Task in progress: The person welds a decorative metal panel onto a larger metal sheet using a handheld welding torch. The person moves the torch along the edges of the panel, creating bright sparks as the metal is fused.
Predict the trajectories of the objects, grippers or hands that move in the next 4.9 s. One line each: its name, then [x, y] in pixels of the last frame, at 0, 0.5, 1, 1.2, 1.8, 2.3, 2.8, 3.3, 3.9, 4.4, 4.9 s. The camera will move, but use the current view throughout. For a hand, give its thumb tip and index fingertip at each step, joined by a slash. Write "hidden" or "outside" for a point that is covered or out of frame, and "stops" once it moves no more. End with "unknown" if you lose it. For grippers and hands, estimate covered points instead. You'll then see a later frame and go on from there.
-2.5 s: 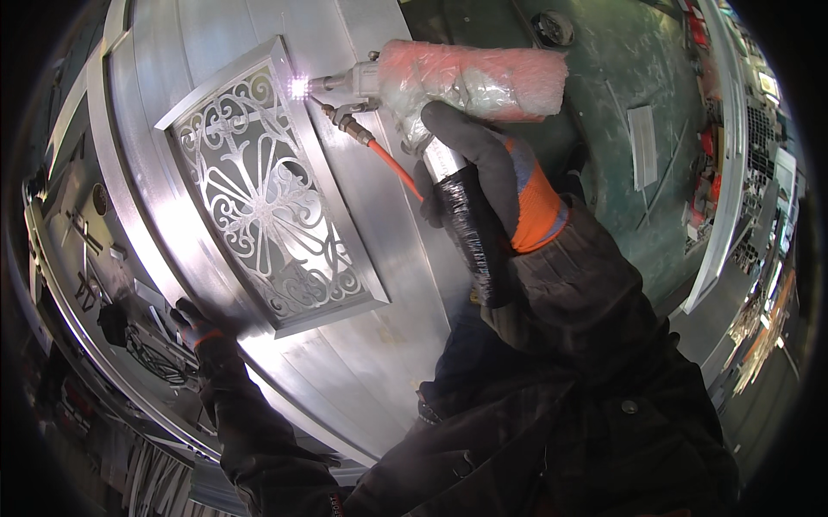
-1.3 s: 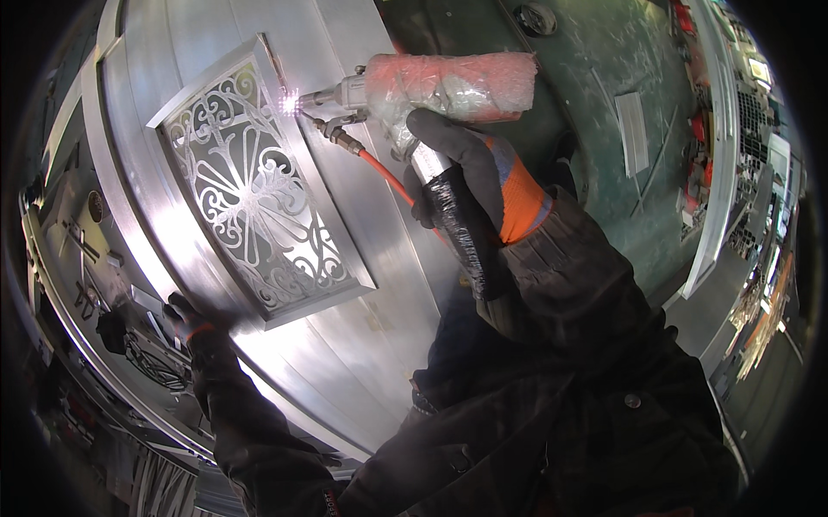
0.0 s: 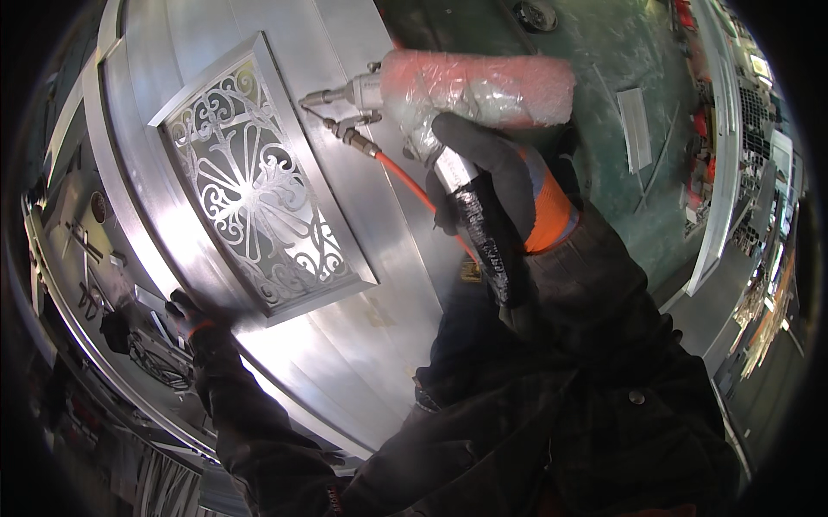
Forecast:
handheld welding torch wrapped in pink bubble wrap: [433, 101] [415, 86] [396, 91] [410, 90] [416, 100] [419, 113] [423, 120] [429, 101] [417, 103] [416, 107] [432, 118]
right hand: [444, 133]/[423, 146] [425, 134]/[410, 127] [412, 133]/[402, 142] [417, 126]/[411, 149] [420, 144]/[413, 152] [426, 144]/[421, 164] [426, 166]/[424, 177] [443, 128]/[430, 154] [428, 154]/[417, 149] [425, 133]/[420, 153] [443, 145]/[439, 179]

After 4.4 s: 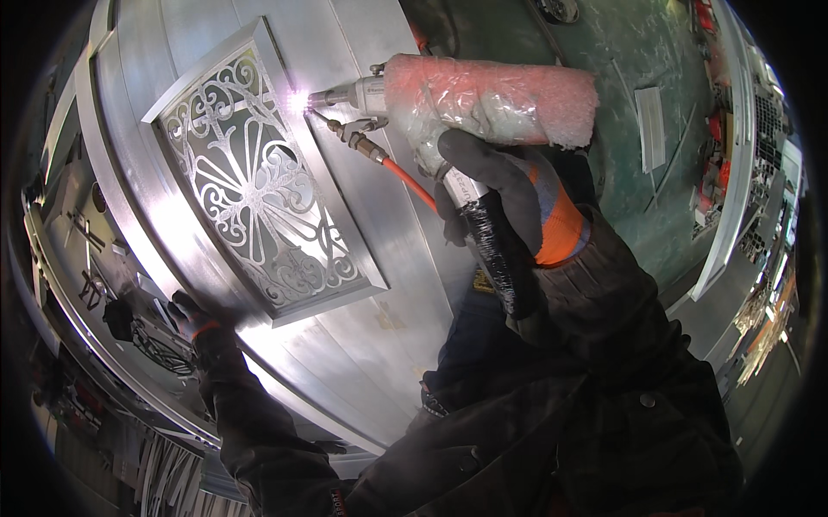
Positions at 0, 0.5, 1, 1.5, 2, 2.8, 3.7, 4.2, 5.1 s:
handheld welding torch wrapped in pink bubble wrap: [440, 110] [459, 125] [449, 124] [452, 121] [445, 123] [499, 130] [631, 133] [736, 191] [660, 263]
left hand: [174, 295]/[172, 299] [177, 298]/[163, 299] [176, 298]/[165, 299] [176, 296]/[166, 298] [176, 298]/[165, 298] [175, 293]/[169, 297] [180, 291]/[165, 300] [340, 342]/[304, 344] [540, 378]/[530, 368]
right hand: [449, 142]/[442, 162] [471, 159]/[462, 195] [460, 159]/[450, 180] [461, 160]/[454, 185] [455, 155]/[448, 182] [516, 179]/[490, 194] [653, 165]/[582, 173] [712, 241]/[699, 226] [651, 281]/[640, 299]

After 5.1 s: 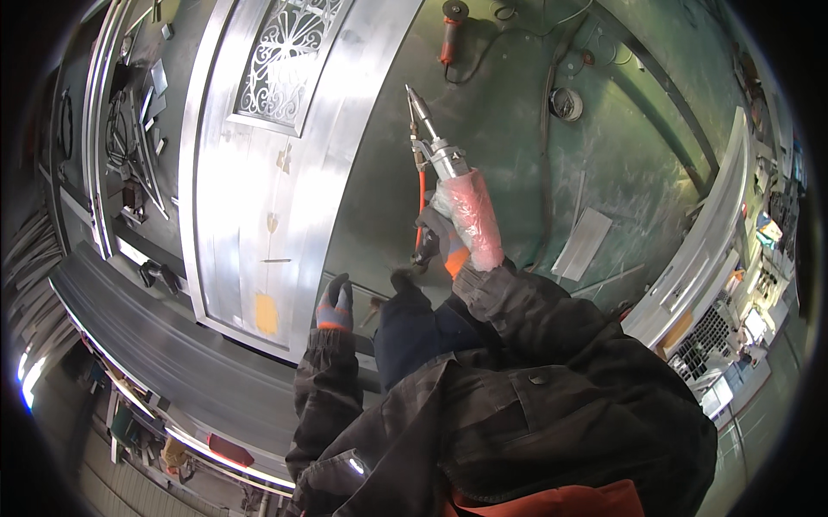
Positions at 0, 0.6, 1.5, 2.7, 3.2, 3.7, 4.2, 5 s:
handheld welding torch wrapped in pink bubble wrap: [463, 204] [364, 194] [370, 90] [366, 87] [363, 84] [365, 77] [367, 83] [363, 93]
left hand: [345, 287]/[345, 278] [243, 165]/[231, 154] [187, 112]/[184, 121] stops
right hand: [450, 213]/[435, 218] [356, 205]/[348, 208] [359, 103]/[340, 103] [346, 108]/[342, 99] [346, 99]/[338, 98] [352, 91]/[337, 106] [357, 94]/[339, 113] [350, 104]/[340, 118]

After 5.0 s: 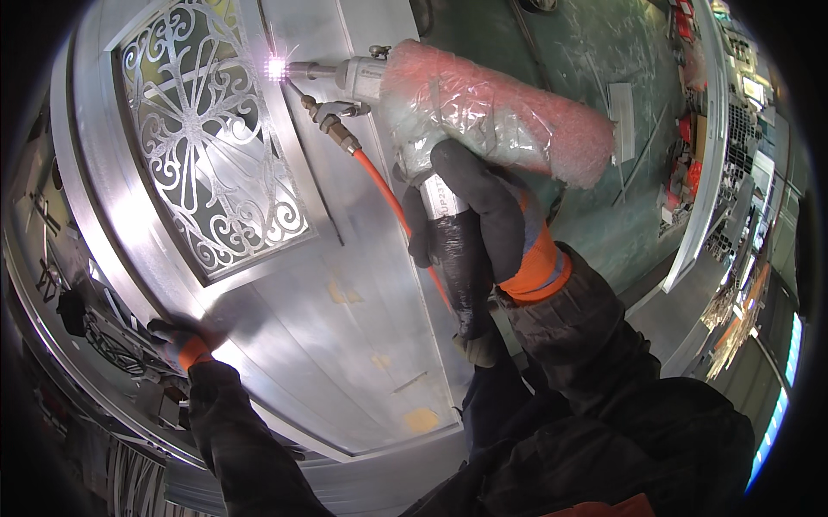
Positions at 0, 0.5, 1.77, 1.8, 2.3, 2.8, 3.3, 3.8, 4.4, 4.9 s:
handheld welding torch wrapped in pink bubble wrap: [440, 111] [442, 128] [489, 155] [492, 148] [441, 92] [433, 88] [432, 86] [438, 99] [443, 120] [450, 137]
right hand: [438, 152]/[421, 191] [440, 178]/[424, 198] [491, 206]/[441, 210] [493, 197]/[441, 203] [449, 132]/[413, 172] [441, 127]/[409, 176] [441, 121]/[408, 176] [446, 135]/[417, 189] [443, 164]/[426, 199] [448, 179]/[434, 216]

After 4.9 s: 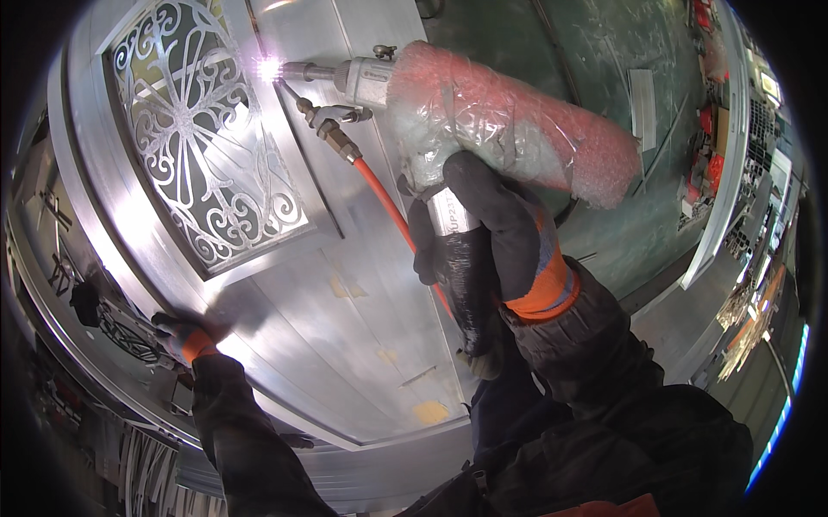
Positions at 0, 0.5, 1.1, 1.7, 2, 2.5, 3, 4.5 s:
handheld welding torch wrapped in pink bubble wrap: [450, 119] [456, 138] [463, 167] [459, 93] [457, 115] [451, 123] [452, 118] [465, 159]
right hand: [448, 168]/[434, 209] [459, 195]/[437, 215] [480, 219]/[439, 235] [467, 149]/[432, 183] [470, 165]/[421, 181] [435, 205]/[423, 197] [463, 166]/[435, 226] [463, 218]/[459, 260]

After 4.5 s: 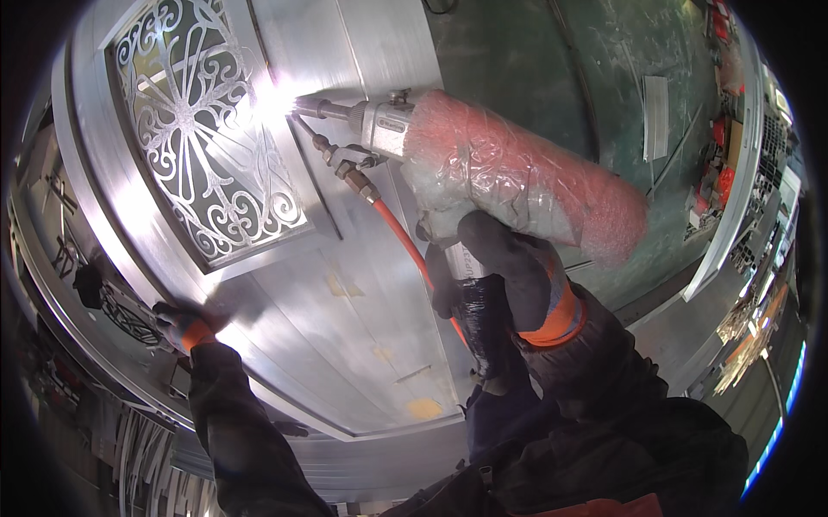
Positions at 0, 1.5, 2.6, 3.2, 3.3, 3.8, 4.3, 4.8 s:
handheld welding torch wrapped in pink bubble wrap: [466, 172] [479, 224] [487, 261] [490, 275] [491, 275] [563, 339] [568, 310] [580, 300]
right hand: [459, 233]/[453, 274] [483, 278]/[445, 275] [502, 315]/[458, 302] [499, 324]/[490, 330] [506, 322]/[492, 330] [544, 377]/[509, 360] [559, 288]/[524, 268] [553, 326]/[510, 310]

